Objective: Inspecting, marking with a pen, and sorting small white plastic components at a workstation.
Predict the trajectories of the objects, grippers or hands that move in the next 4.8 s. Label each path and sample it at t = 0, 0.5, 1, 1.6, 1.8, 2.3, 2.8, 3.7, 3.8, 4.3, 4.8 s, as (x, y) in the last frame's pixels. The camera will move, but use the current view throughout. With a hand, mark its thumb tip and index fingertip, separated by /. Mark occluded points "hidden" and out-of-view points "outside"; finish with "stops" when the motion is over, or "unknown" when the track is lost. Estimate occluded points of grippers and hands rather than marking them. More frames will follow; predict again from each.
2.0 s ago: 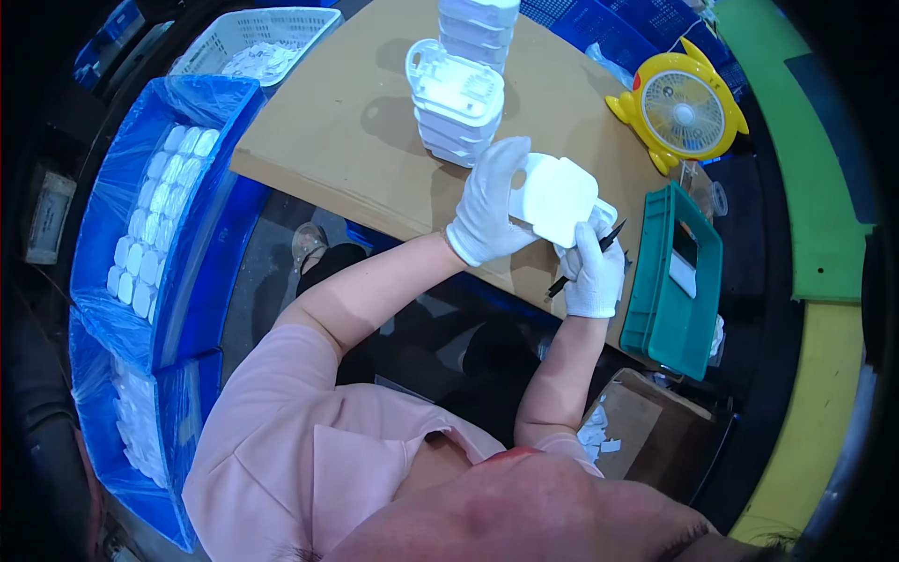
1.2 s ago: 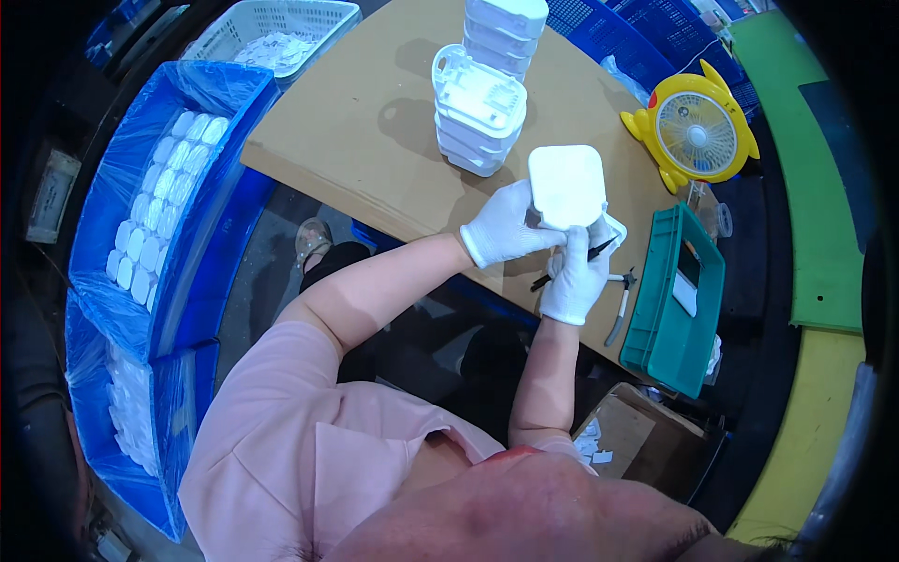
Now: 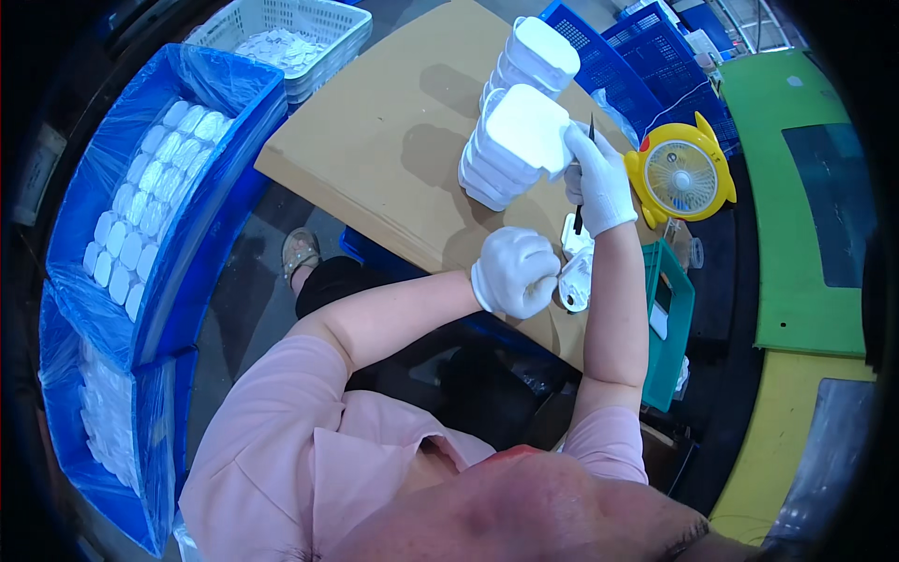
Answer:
white plastic base with hanging loop: (575, 284) (575, 284) (575, 284) (581, 273) (583, 270) (596, 259) (577, 260) (557, 247) stops
black pen-like trimming tool: (584, 177) (581, 173) (575, 139) (593, 273) (589, 271) (595, 261) (581, 265) (542, 267) (542, 267) (541, 264) (535, 263)
left hand: (547, 280)/(552, 263) (523, 176)/(469, 114) (526, 183)/(481, 116) (554, 291)/(568, 255) (555, 316)/(571, 297) (542, 282)/(559, 235) (565, 291)/(576, 238) (519, 185)/(564, 228) (519, 187)/(565, 229) (522, 193)/(568, 231) (526, 194)/(561, 227)
right hand: (570, 125)/(560, 124) (563, 121)/(554, 125) (551, 124)/(563, 139) (581, 264)/(604, 258) (566, 271)/(602, 259) (561, 251)/(601, 248) (565, 253)/(575, 243) (546, 277)/(540, 259) (546, 276)/(540, 258) (547, 275)/(538, 257) (540, 274)/(530, 255)

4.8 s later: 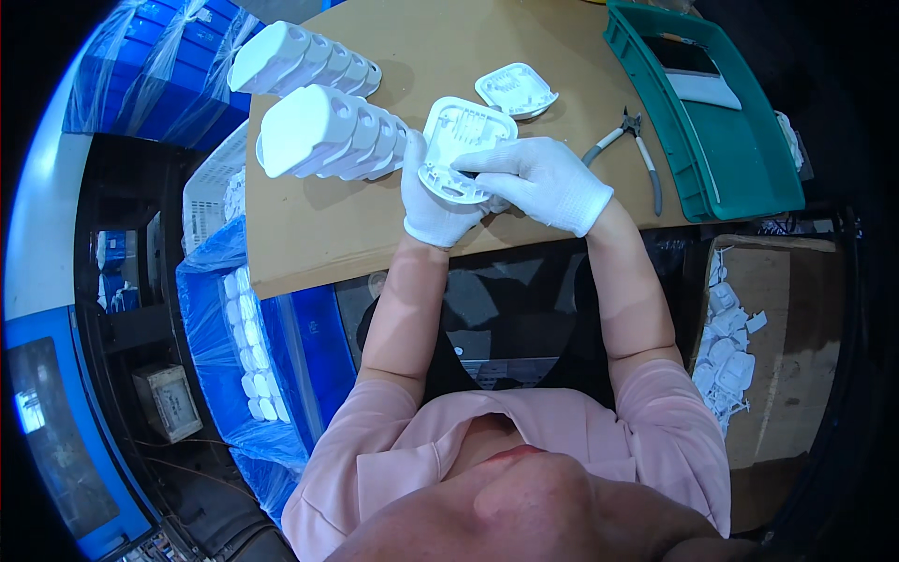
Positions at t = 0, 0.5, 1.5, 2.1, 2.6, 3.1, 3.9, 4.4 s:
white plastic base with hanging loop: (464, 148) (461, 144) (467, 142) (492, 111) (402, 138) (267, 116) (284, 127) (282, 127)
black pen-like trimming tool: (472, 174) (469, 168) (540, 118) (569, 114) (496, 161) (499, 140) (529, 106) (526, 107)
left hand: (404, 130)/(476, 109) (401, 131)/(469, 108) (403, 125)/(479, 107) (506, 181)/(436, 111) (417, 192)/(364, 183) (233, 136)/(232, 150) (253, 140)/(244, 144) (443, 168)/(438, 152)
right hand: (482, 180)/(464, 169) (477, 172)/(457, 164) (491, 141)/(513, 117) (521, 101)/(524, 94) (452, 159)/(465, 120) (460, 139)/(464, 110) (497, 102)/(503, 90) (533, 122)/(535, 104)

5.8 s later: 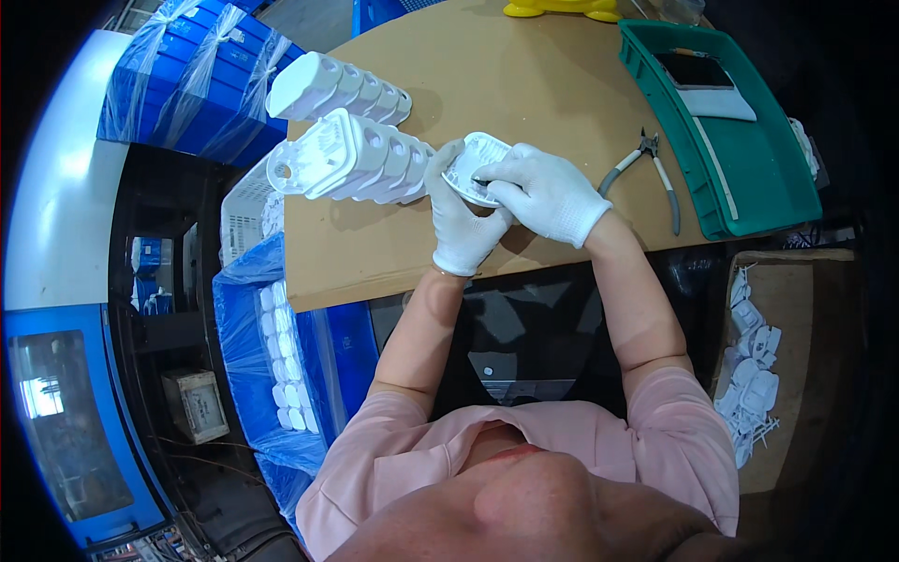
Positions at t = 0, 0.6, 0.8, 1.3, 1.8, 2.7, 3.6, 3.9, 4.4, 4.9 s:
white rounded plastic cover: (479, 169) (485, 167) (485, 167) (483, 168) (479, 167) (485, 170) (498, 173) (499, 174) (500, 169) (462, 135)
black pen-like trimming tool: (485, 183) (488, 183) (488, 184) (486, 182) (500, 175) (531, 161) (522, 151) (527, 141) (533, 145) (533, 176)
left hand: (515, 204)/(454, 148) (515, 204)/(457, 149) (515, 205)/(454, 151) (514, 202)/(454, 154) (512, 201)/(440, 149) (527, 207)/(447, 144) (518, 208)/(470, 145) (519, 207)/(465, 145) (523, 205)/(459, 145) (529, 184)/(463, 134)
right hand: (496, 188)/(485, 181) (495, 189)/(486, 180) (494, 191)/(480, 185) (496, 189)/(472, 182) (509, 139)/(508, 164) (490, 169)/(499, 169) (508, 169)/(524, 128) (508, 163)/(533, 140) (507, 158)/(535, 151) (511, 105)/(526, 124)

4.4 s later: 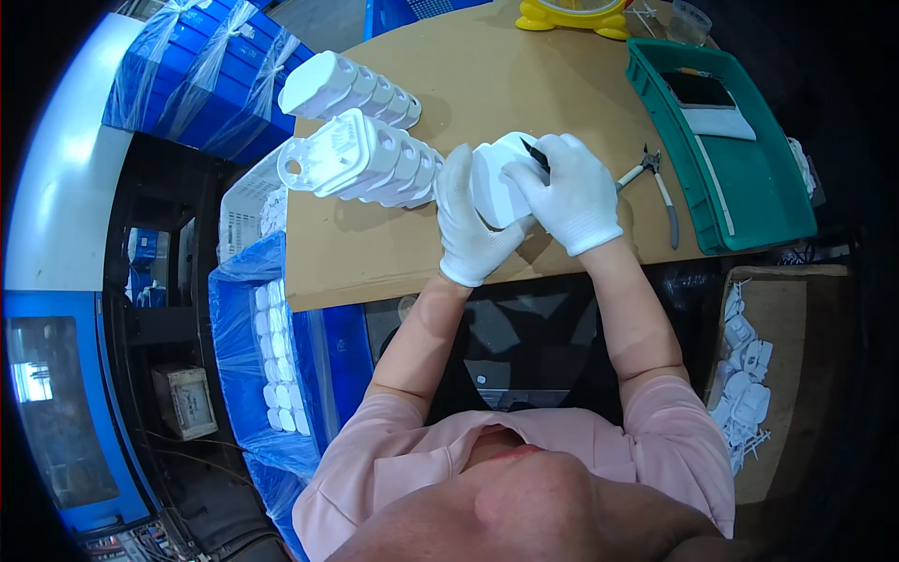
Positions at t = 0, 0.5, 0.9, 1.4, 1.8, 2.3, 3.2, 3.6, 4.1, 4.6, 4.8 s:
white rounded plastic cover: (504, 178) (471, 143) (307, 147) (318, 150) stops
black pen-like trimming tool: (538, 156) (545, 183) (403, 128) (417, 129) (421, 127) (556, 144) (599, 122) stops
left hand: (524, 215)/(465, 153) (531, 194)/(469, 142) (543, 187)/(494, 146) (551, 183)/(510, 148) (550, 182)/(516, 148) (550, 182)/(516, 145) (533, 179)/(512, 149) (550, 262)/(550, 248) (433, 332)/(431, 326) (412, 377)/(415, 376) (408, 376)/(413, 371)
right hand: (511, 167)/(538, 162) (518, 116)/(532, 135) (349, 94)/(386, 99) (362, 99)/(394, 98) (364, 101)/(398, 99) (491, 103)/(511, 103) (544, 215)/(545, 202) (552, 204)/(554, 194) (559, 187)/(557, 177) (556, 176)/(558, 164) (558, 169)/(562, 157)

